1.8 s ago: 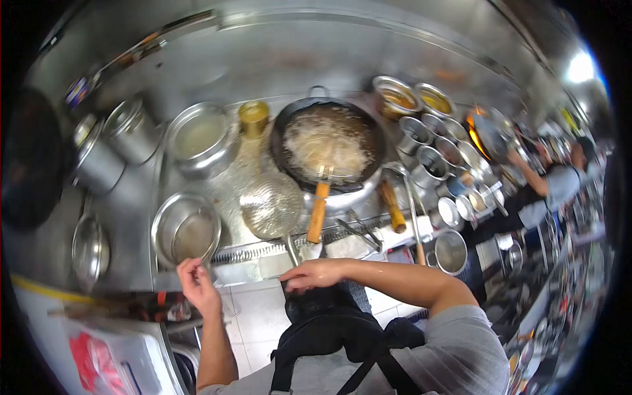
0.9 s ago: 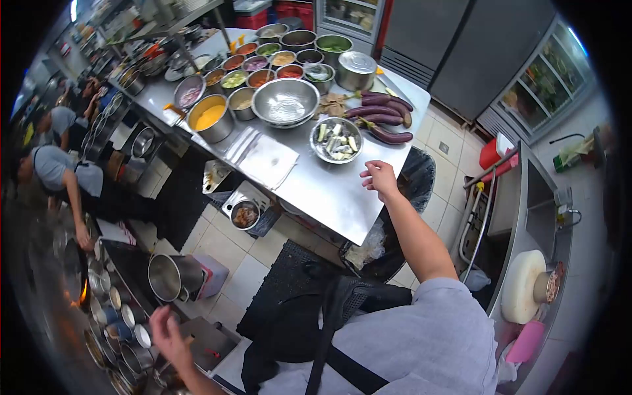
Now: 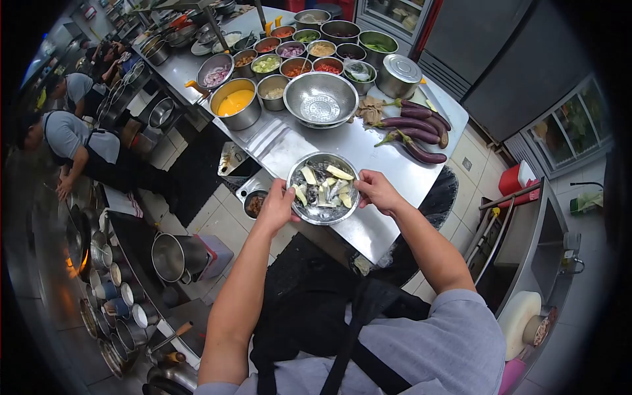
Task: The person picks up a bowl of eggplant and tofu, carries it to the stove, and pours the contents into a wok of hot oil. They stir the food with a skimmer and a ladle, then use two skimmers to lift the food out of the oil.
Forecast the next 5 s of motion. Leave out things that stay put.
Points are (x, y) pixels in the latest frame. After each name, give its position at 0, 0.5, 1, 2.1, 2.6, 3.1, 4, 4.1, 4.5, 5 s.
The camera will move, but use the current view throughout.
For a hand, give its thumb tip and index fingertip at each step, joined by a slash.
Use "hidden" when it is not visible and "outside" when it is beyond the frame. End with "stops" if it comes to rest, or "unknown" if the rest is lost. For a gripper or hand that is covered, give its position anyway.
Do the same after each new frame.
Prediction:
small steel bowl: (323, 188) (351, 178) (369, 161) (369, 179) (374, 161) (369, 156) (172, 387) outside outside outside
cut eggplant pieces: (324, 188) (353, 181) (362, 163) (362, 181) (363, 165) (362, 151) (186, 362) (187, 383) outside outside
long steel ladle: (159, 348) (159, 348) (159, 348) (159, 348) (159, 348) (159, 348) (159, 348) (164, 345) (162, 337) outside
left hand: (292, 186)/(293, 185) (321, 170)/(318, 173) (336, 150)/(333, 151) (338, 171)/(336, 173) (336, 157)/(337, 160) (331, 151)/(332, 150) (192, 394)/(188, 392) outside outside outside
right hand: (353, 180)/(360, 186) (380, 172)/(383, 179) (399, 168)/(400, 173) (398, 177)/(401, 183) (406, 164)/(407, 172) (401, 157)/(401, 165) (172, 331)/(176, 328) (183, 347)/(177, 339) (178, 344)/(173, 339) outside

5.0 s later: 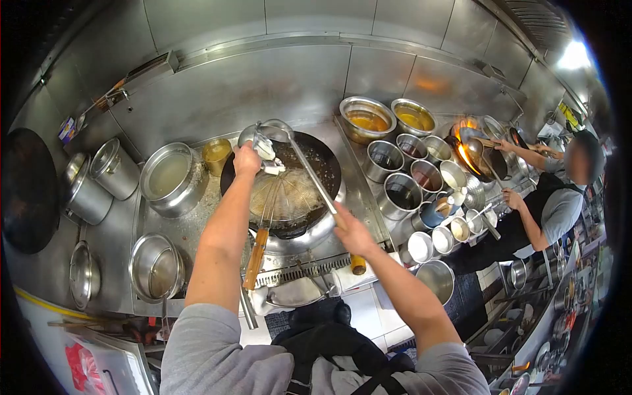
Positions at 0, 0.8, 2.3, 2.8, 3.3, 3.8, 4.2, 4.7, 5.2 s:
small steel bowl: (255, 141) (229, 208) hidden hidden hidden hidden hidden hidden hidden
long steel ladle: (304, 162) (383, 241) hidden hidden (371, 246) stops
white cloth towel: (281, 306) (281, 306) (281, 306) (281, 306) (281, 306) (281, 306) (300, 317) (303, 307) (256, 315)
left hand: (255, 150)/(252, 145) (222, 232)/(221, 233) unknown
right hand: (337, 228)/(340, 197) (400, 305)/(405, 283) outside/(235, 391) outside/(224, 393) (254, 379)/(255, 376) (330, 303)/(339, 288) (309, 345)/(304, 346) (329, 324)/(328, 317) (277, 323)/(268, 312)

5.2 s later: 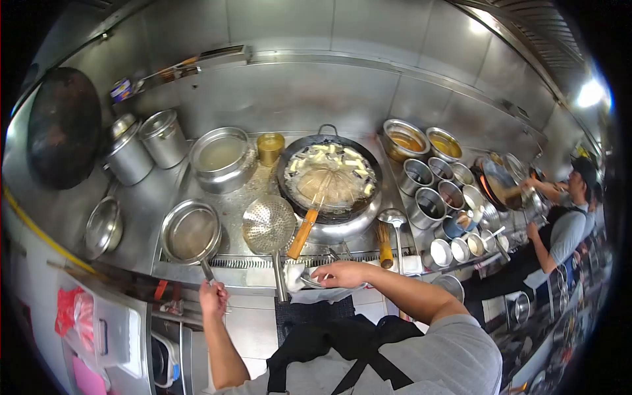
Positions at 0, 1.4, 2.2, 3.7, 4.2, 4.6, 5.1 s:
cut eggplant pieces: (333, 158) (333, 158) (323, 155) (341, 155) (330, 158) (325, 156) (352, 151)
wire spider skimmer with wooden handle: (326, 188) (324, 195) (329, 191) (335, 193) (341, 190) (337, 192) (329, 195)
fine mesh strainer: (191, 232) (366, 151) (341, 139) (365, 137) (331, 161) (324, 157) (354, 146)
white cloth towel: (299, 278) (323, 275) stops
left hand: (216, 281)/(212, 279) (307, 252)/(308, 234) (280, 298)/(273, 283) (310, 252)/(309, 231) (322, 248)/(317, 231) (319, 248)/(316, 230) (312, 250)/(308, 233)
right hand: (322, 284)/(313, 275) (390, 226)/(393, 203) (372, 205)/(370, 195) (407, 209)/(404, 183) (377, 207)/(371, 193) (367, 206)/(363, 193) (385, 203)/(385, 186)

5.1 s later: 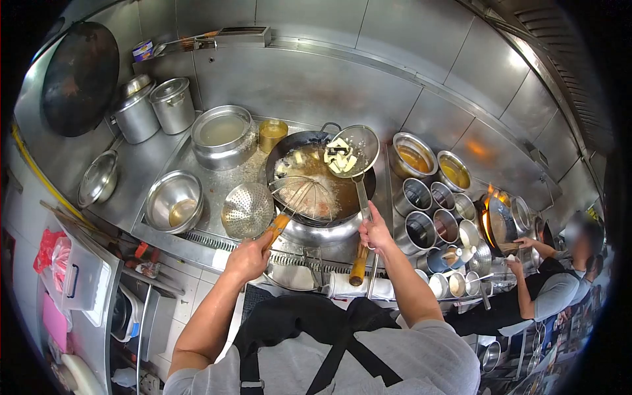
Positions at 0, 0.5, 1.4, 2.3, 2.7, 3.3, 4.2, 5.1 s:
cut eggplant pieces: (340, 156) (344, 156) (342, 176) stops
wire spider skimmer with wooden handle: (303, 197) (301, 198) (301, 198) (287, 191) (299, 196) (307, 198) (307, 199) (298, 194)
fine mesh strainer: (353, 151) (364, 149) (338, 135) (250, 90) (266, 128) (315, 157) (303, 147) (333, 131)
left hand: (268, 250)/(270, 231) (266, 250)/(268, 231) (256, 256)/(258, 238) (252, 258)/(252, 238) (259, 262)/(259, 242) (276, 269)/(273, 249) (280, 270)/(275, 249) (240, 241)/(243, 226)
right hand: (364, 219)/(370, 201) (369, 223)/(377, 204) (366, 218)/(368, 191) (271, 152)/(270, 127) (354, 191)/(336, 162) (368, 232)/(359, 209) (353, 224)/(347, 201) (357, 217)/(357, 192)

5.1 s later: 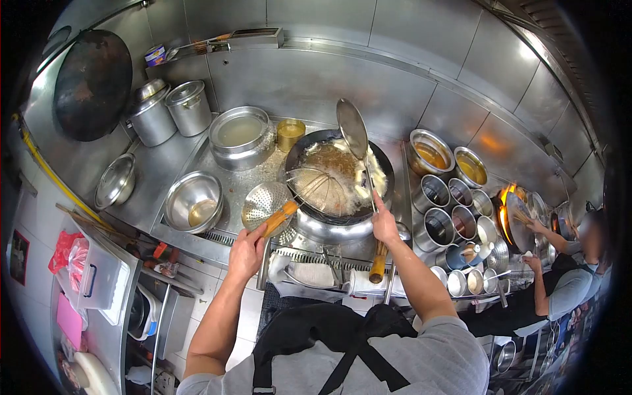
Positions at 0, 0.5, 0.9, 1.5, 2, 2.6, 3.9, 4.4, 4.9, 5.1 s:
cut eggplant pieces: (370, 176) (370, 176) (370, 176) (370, 176) (370, 176) (370, 176) (370, 176) (348, 158) (336, 161) (336, 161)
fine mesh strainer: (352, 128) (352, 142) (340, 150) (346, 134) (354, 92) (265, 93) (389, 164) (372, 145) (337, 129) (352, 125)
left hand: (261, 238)/(264, 224) (264, 243)/(265, 227) (268, 246)/(268, 229) (271, 257)/(270, 239) (257, 288)/(257, 270) (201, 301)/(200, 289) (297, 253)/(299, 232) (288, 244)/(292, 225) (283, 242)/(285, 225) (280, 242)/(282, 225)
right hand: (377, 214)/(377, 189) (365, 221)/(368, 191) (360, 217)/(363, 200) (374, 214)/(376, 194) (378, 182)/(381, 153) (287, 153)/(289, 133) (386, 236)/(392, 219) (377, 213)/(383, 195) (367, 213)/(368, 191) (373, 209)/(375, 187)

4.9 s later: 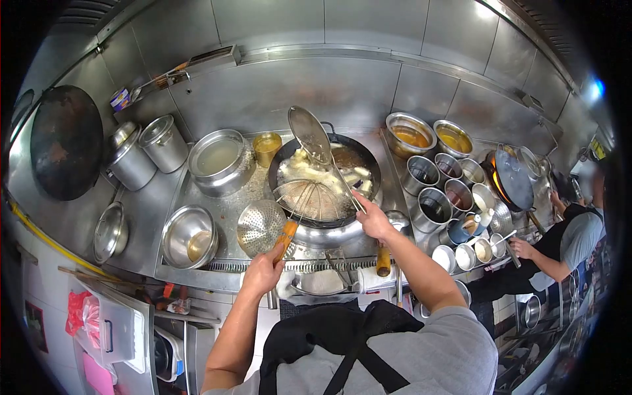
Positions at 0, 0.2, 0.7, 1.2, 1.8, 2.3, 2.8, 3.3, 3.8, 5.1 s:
cut eggplant pieces: (314, 168) (314, 168) (314, 168) (318, 159) (319, 149) (320, 163) stops
fine mesh strainer: (309, 135) (323, 127) (361, 154) (330, 158) (329, 142) (322, 127) (239, 116) (249, 143) (306, 152) (351, 147)
left hand: (282, 261)/(280, 243) (279, 261)/(277, 244) (279, 259)/(278, 240) (297, 258)/(294, 240) (301, 271)/(297, 249) (249, 294)/(244, 278) (221, 332)/(216, 322) (223, 341)/(221, 333) (230, 318)/(230, 310) (246, 349)/(246, 343)
right hand: (359, 212)/(354, 190) (363, 207)/(361, 184) (386, 220)/(387, 201) (370, 212)/(366, 196) (375, 205)/(369, 185) (363, 201)/(361, 176) (269, 170)/(265, 148) (335, 209)/(320, 184) (372, 223)/(362, 201) (394, 238)/(392, 214)

